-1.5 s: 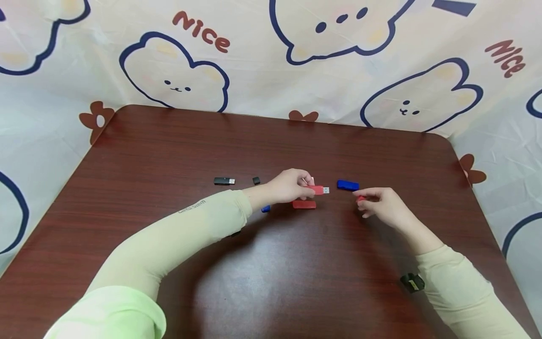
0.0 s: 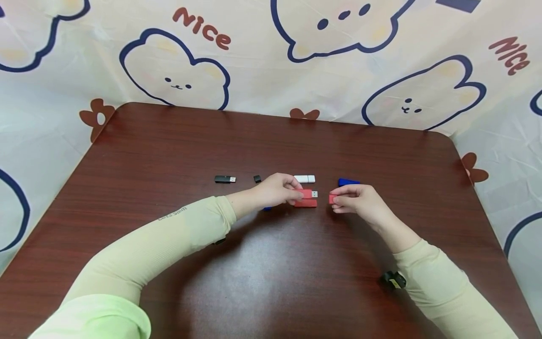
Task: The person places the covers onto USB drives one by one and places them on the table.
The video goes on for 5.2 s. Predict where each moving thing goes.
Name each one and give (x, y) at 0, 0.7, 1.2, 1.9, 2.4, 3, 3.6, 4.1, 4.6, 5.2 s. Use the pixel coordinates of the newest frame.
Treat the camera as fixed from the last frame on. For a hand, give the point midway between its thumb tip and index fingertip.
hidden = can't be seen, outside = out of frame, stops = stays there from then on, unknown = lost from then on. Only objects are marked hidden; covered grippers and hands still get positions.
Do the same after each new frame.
red USB cap: (332, 199) (326, 196) stops
right hand: (327, 197) (321, 195) (317, 195) (315, 197) (314, 197) (315, 192) (318, 192) stops

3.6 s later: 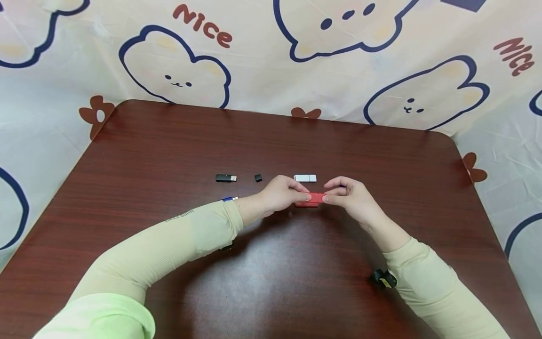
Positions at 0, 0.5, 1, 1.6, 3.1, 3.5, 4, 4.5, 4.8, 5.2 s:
red USB drive: (313, 197) (312, 197) (312, 198) (315, 196) (331, 198) (344, 200) (354, 201) stops
red USB cap: (322, 198) (320, 197) (320, 197) (323, 197) (343, 199) (356, 201) (364, 202) stops
left hand: (305, 198) (305, 198) (305, 199) (307, 196) (323, 198) (335, 201) (343, 201) stops
right hand: (319, 192) (318, 193) (319, 195) (321, 194) (333, 200) (347, 202) (356, 203) stops

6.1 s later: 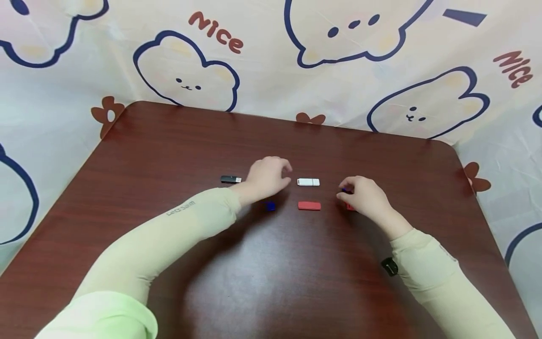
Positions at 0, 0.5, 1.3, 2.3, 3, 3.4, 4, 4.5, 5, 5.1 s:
black USB drive: (230, 179) (231, 179) (231, 179) (238, 177) (243, 174) (246, 174) (250, 176) stops
left hand: (286, 175) (254, 176) (223, 181) (230, 179) (235, 175) (238, 174) (243, 177) stops
right hand: (334, 192) (306, 188) (254, 179) (257, 180) (262, 176) (260, 173) (257, 174) stops

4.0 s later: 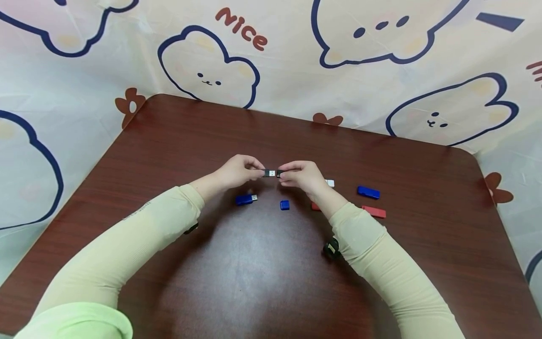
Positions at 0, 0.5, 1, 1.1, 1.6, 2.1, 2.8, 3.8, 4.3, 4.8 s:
black USB drive: (267, 173) (270, 174) (270, 174) (270, 174) (270, 173) (270, 171) (272, 171) (280, 171) stops
black USB cap: (279, 173) (278, 174) (278, 174) (278, 174) (278, 173) (280, 171) (280, 171) (288, 171) (291, 171) (293, 170)
left hand: (259, 174) (262, 174) (263, 175) (263, 174) (262, 172) (259, 171) (261, 171) (270, 171) (273, 168) (275, 170)
right hand: (274, 172) (273, 172) (272, 173) (272, 173) (273, 170) (275, 169) (275, 169) (283, 168) stops

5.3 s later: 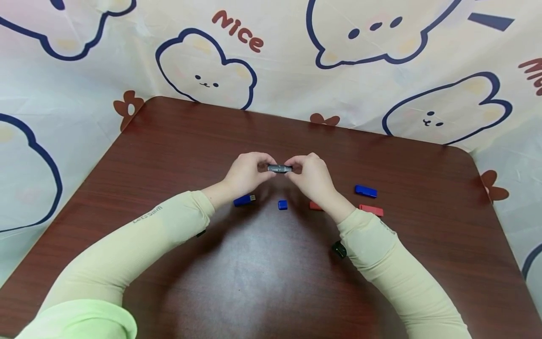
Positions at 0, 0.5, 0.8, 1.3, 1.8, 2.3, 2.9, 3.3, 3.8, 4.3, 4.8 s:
black USB drive: (277, 169) (277, 170) (271, 170) (264, 170) (259, 175) stops
black USB cap: (289, 169) (288, 170) (282, 170) (275, 171) (269, 175) (268, 176) (268, 177) (268, 177) (268, 177) hidden hidden
blue USB drive: (244, 200) (244, 200) (244, 200) (244, 200) (244, 200) (244, 200) (244, 200) (246, 200) (250, 199) (275, 190) (292, 189)
blue USB cap: (283, 204) (283, 204) (283, 204) (283, 204) (283, 204) (283, 204) (283, 204) (282, 205) (290, 201) (320, 195) (322, 197)
left hand: (271, 171) (269, 173) (263, 173) (255, 173) (250, 176) (248, 177) (238, 190) (237, 202) (242, 202) (269, 191) (286, 189)
right hand: (280, 171) (278, 172) (273, 172) (266, 172) (264, 175) (263, 176) (269, 187) (276, 205) (284, 204) (314, 195) (317, 196)

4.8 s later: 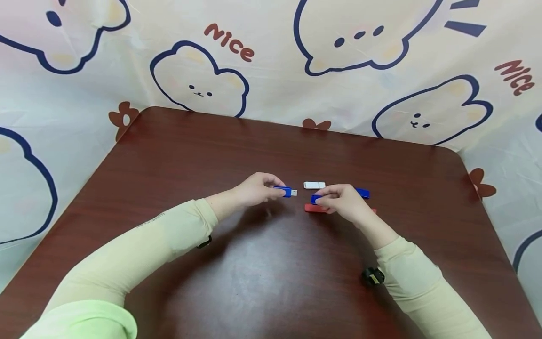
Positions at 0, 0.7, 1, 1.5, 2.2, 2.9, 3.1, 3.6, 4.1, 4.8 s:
blue USB drive: (285, 192) (289, 194) (290, 195) (291, 195) stops
blue USB cap: (315, 199) (315, 196) (312, 197) (310, 196) (307, 197) stops
left hand: (280, 192) (283, 195) (283, 196) (285, 196) stops
right hand: (310, 198) (310, 195) (308, 195) (306, 195) (302, 195) stops

